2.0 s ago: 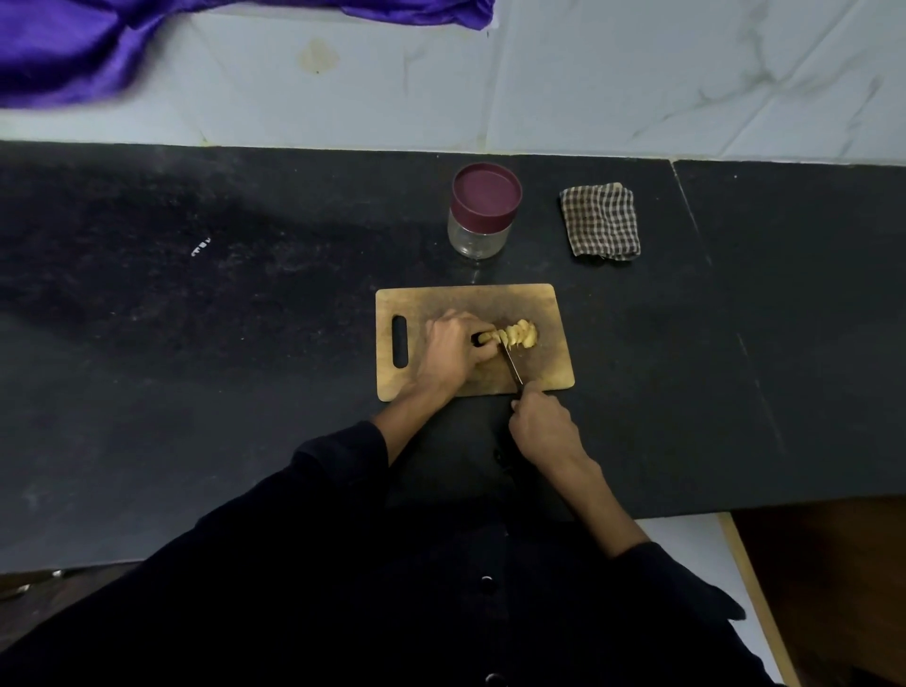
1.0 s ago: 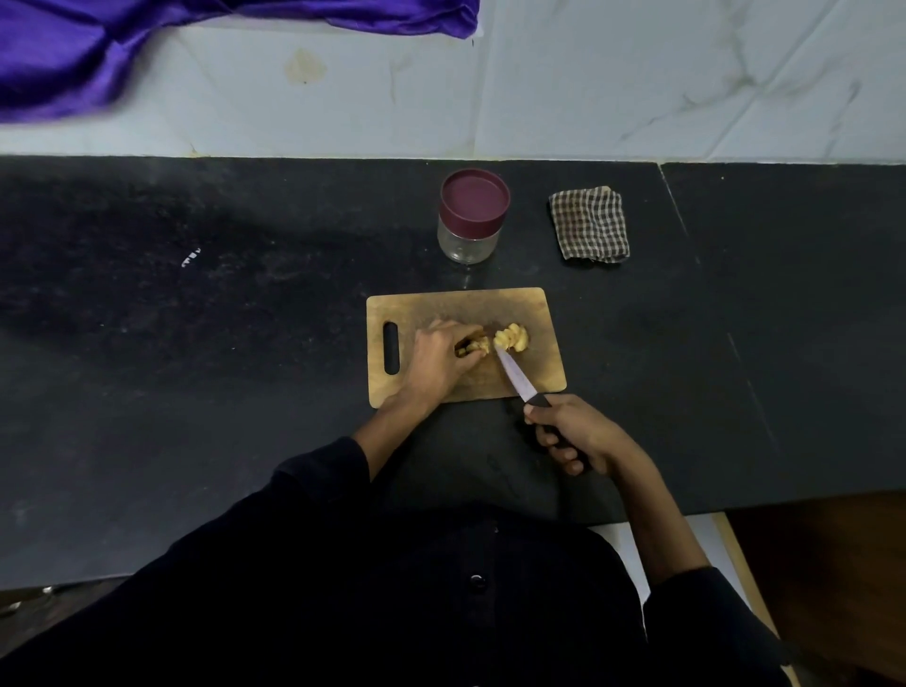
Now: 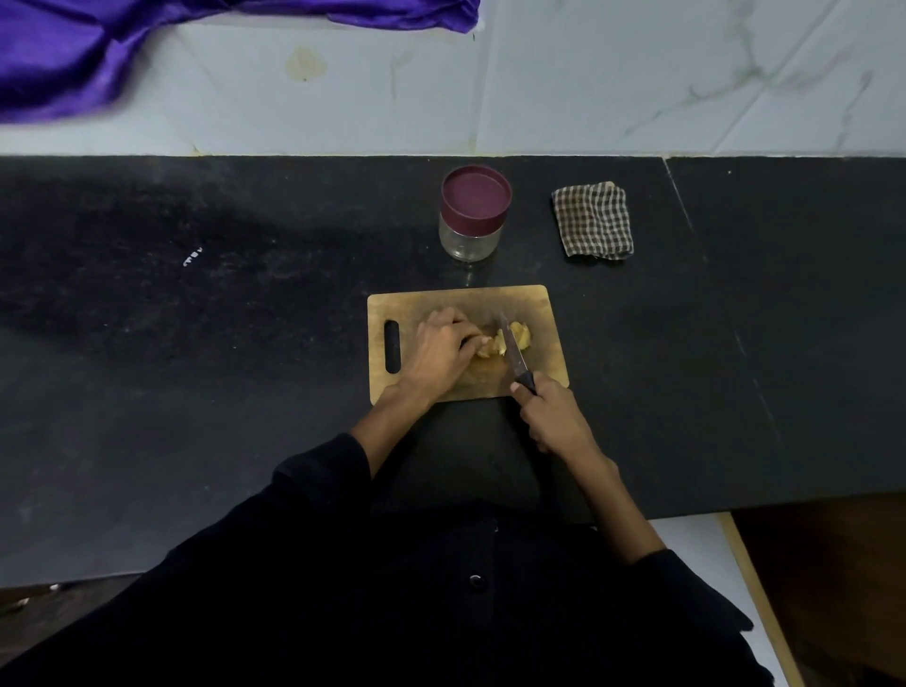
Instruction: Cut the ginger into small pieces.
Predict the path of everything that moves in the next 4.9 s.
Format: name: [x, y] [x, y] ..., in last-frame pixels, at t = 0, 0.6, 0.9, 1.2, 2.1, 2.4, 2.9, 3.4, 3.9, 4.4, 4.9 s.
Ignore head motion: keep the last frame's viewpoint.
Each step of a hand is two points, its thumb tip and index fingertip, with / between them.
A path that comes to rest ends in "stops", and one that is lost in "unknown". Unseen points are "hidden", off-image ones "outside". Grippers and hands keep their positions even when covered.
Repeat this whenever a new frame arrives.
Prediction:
small knife with black handle: [520, 365] [515, 367] [506, 360] [502, 357] [510, 381] [515, 374] [503, 365] [498, 356] [502, 368] [504, 378] [507, 360]
right hand: [513, 380]/[513, 392] [507, 380]/[509, 390] [501, 377]/[505, 382] [499, 375]/[504, 379] [510, 407]/[517, 412] [508, 393]/[514, 404] [500, 384]/[507, 394] [497, 378]/[504, 372] [500, 395]/[507, 393] [501, 401]/[507, 403] [504, 377]/[509, 385]

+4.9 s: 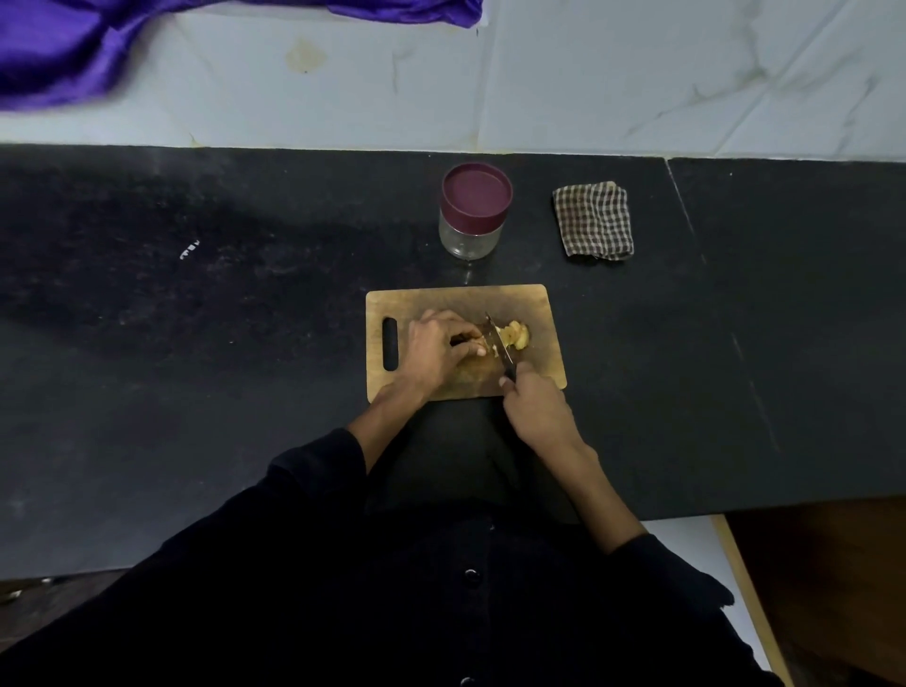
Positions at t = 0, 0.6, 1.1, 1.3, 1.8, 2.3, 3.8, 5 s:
small knife with black handle: [505, 360] [521, 350] [516, 351] [501, 358] [498, 360] stops
right hand: [502, 376]/[507, 385] [511, 362]/[512, 371] [508, 368]/[509, 373] [495, 374]/[499, 381] [497, 380]/[502, 383] [497, 377]/[501, 379] [489, 372]/[495, 370] [493, 384]/[499, 386]

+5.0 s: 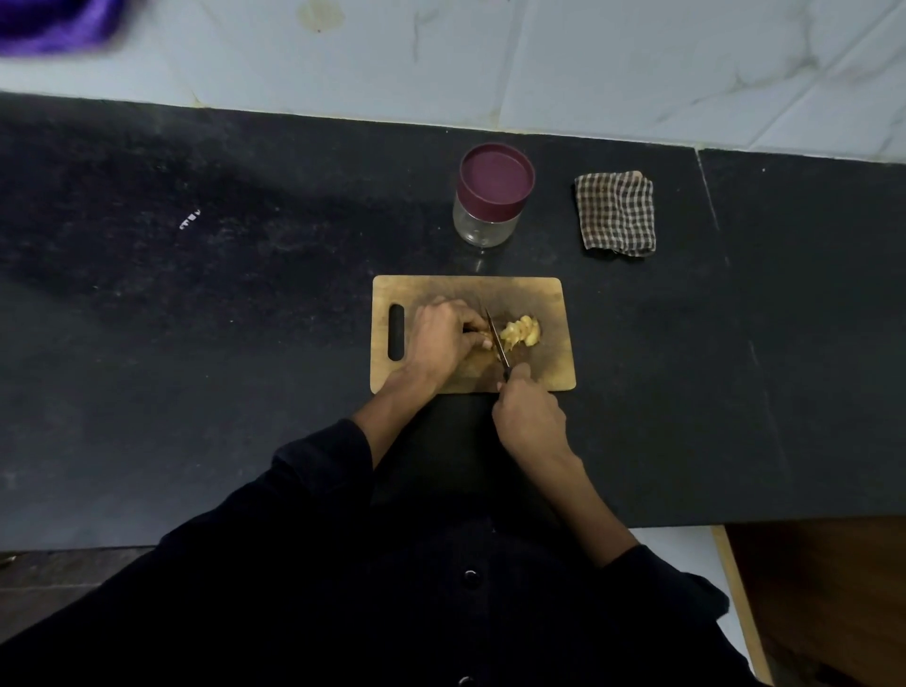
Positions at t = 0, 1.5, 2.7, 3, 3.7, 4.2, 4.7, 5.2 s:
small knife with black handle: [503, 356] [518, 372] [506, 360] [503, 359] [500, 351] [497, 343] [512, 378] [509, 358]
right hand: [501, 382]/[507, 384] [511, 390]/[513, 397] [497, 379]/[504, 385] [496, 379]/[503, 383] [498, 374]/[505, 372] [493, 369]/[500, 362] [510, 399]/[517, 405] [505, 378]/[510, 384]

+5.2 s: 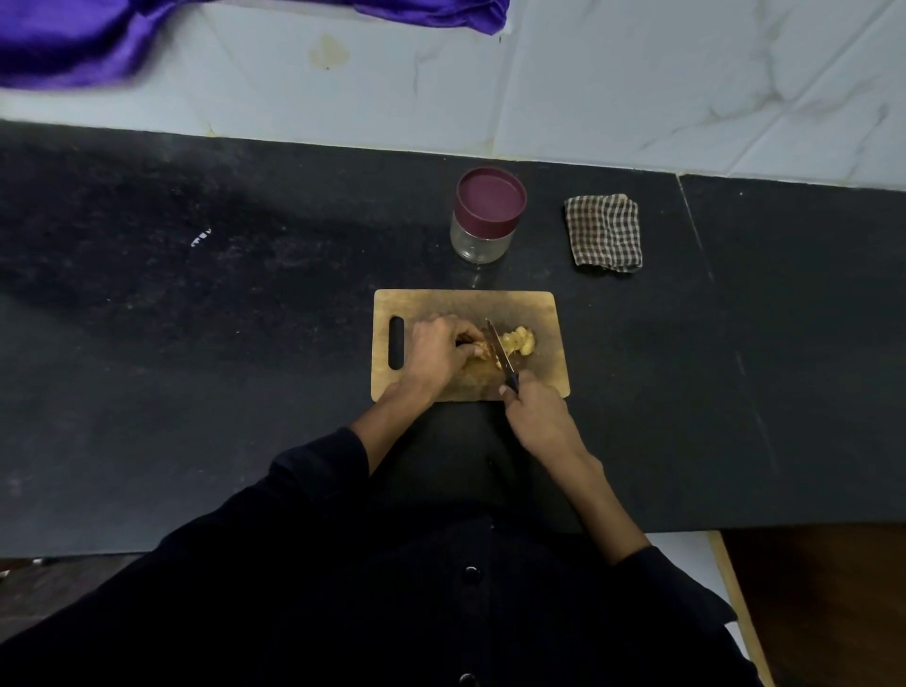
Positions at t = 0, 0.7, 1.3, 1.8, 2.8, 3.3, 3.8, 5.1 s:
small knife with black handle: [505, 365] [499, 366] [491, 348] [502, 377] [521, 368] [529, 374] [529, 365] [498, 364]
left hand: [478, 352]/[482, 339] [479, 351]/[481, 338] [477, 351]/[481, 341] [477, 351]/[481, 340] [478, 342]/[483, 316] [479, 340]/[512, 323] [465, 332]/[482, 318] [474, 354]/[479, 343]
right hand: [501, 384]/[506, 391] [495, 386]/[500, 389] [489, 375]/[496, 370] [500, 401]/[505, 407] [520, 375]/[519, 399] [522, 376]/[528, 383] [527, 377]/[526, 386] [495, 379]/[500, 388]

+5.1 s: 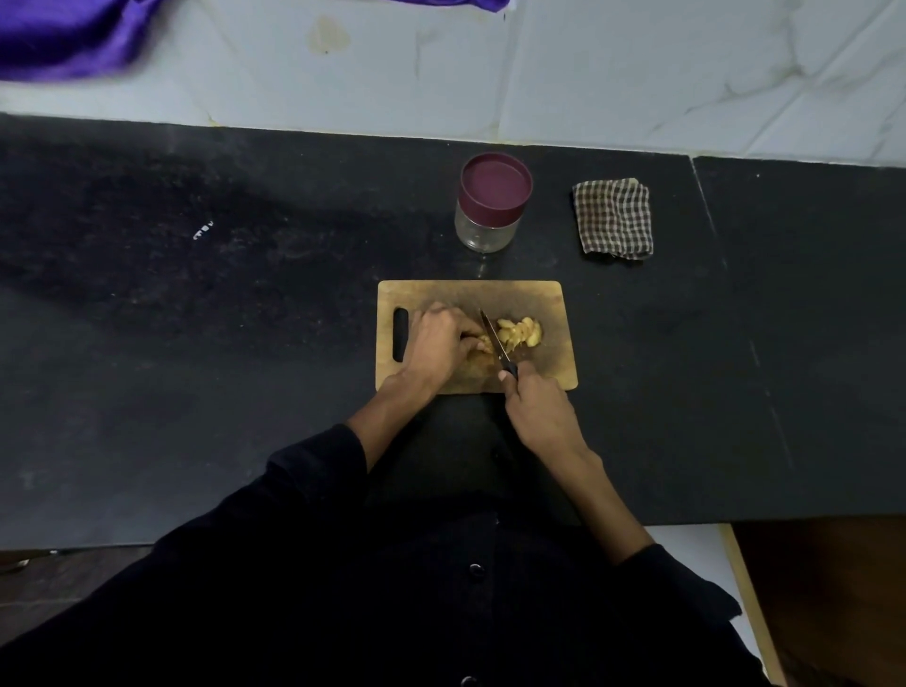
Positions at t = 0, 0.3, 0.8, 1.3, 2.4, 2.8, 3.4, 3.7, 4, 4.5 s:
small knife with black handle: [504, 356] [502, 352] [500, 349] [499, 358] [523, 365] [523, 368] [524, 372] [515, 376] stops
right hand: [501, 371]/[506, 381] [501, 367]/[505, 375] [497, 363]/[503, 371] [496, 376]/[504, 383] [523, 380]/[522, 404] [518, 381]/[517, 405] [521, 385]/[525, 404] [513, 391]/[516, 405] stops

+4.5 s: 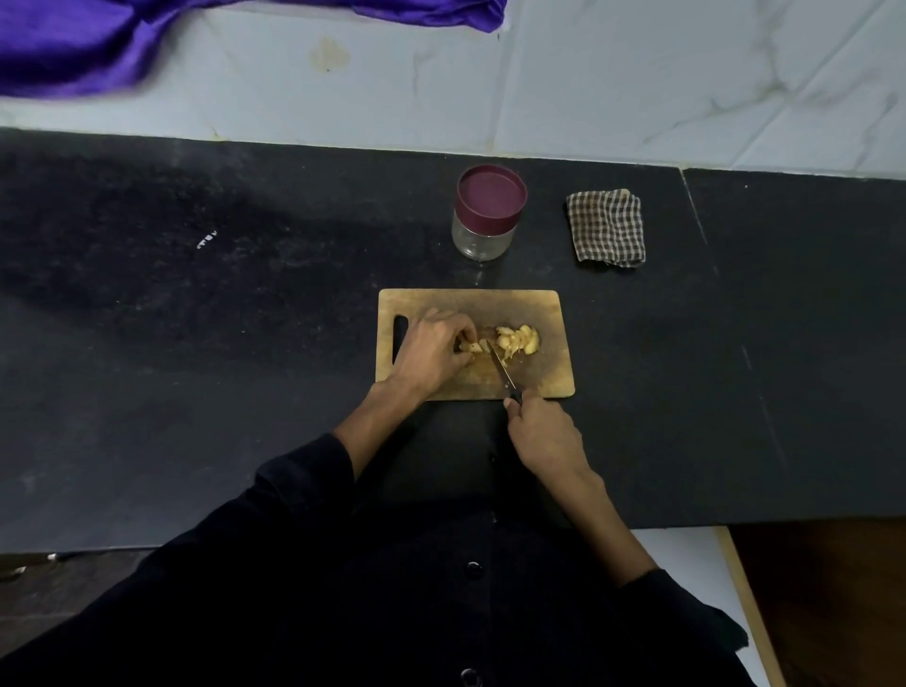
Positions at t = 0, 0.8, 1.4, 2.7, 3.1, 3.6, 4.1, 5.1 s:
small knife with black handle: [507, 378] [505, 374] [493, 370] [490, 364] [503, 363] [496, 365] [493, 353] [494, 363]
left hand: [470, 358]/[472, 341] [473, 357]/[473, 337] [472, 352]/[473, 337] [469, 354]/[471, 346] [470, 348]/[475, 337] [467, 352]/[476, 338] [469, 354]/[479, 344] [471, 351]/[470, 323]
right hand: [510, 396]/[515, 410] [505, 391]/[512, 405] [491, 388]/[498, 398] [489, 381]/[495, 389] [494, 378]/[500, 393] [493, 380]/[499, 395] [488, 363]/[491, 379] [491, 378]/[495, 392]

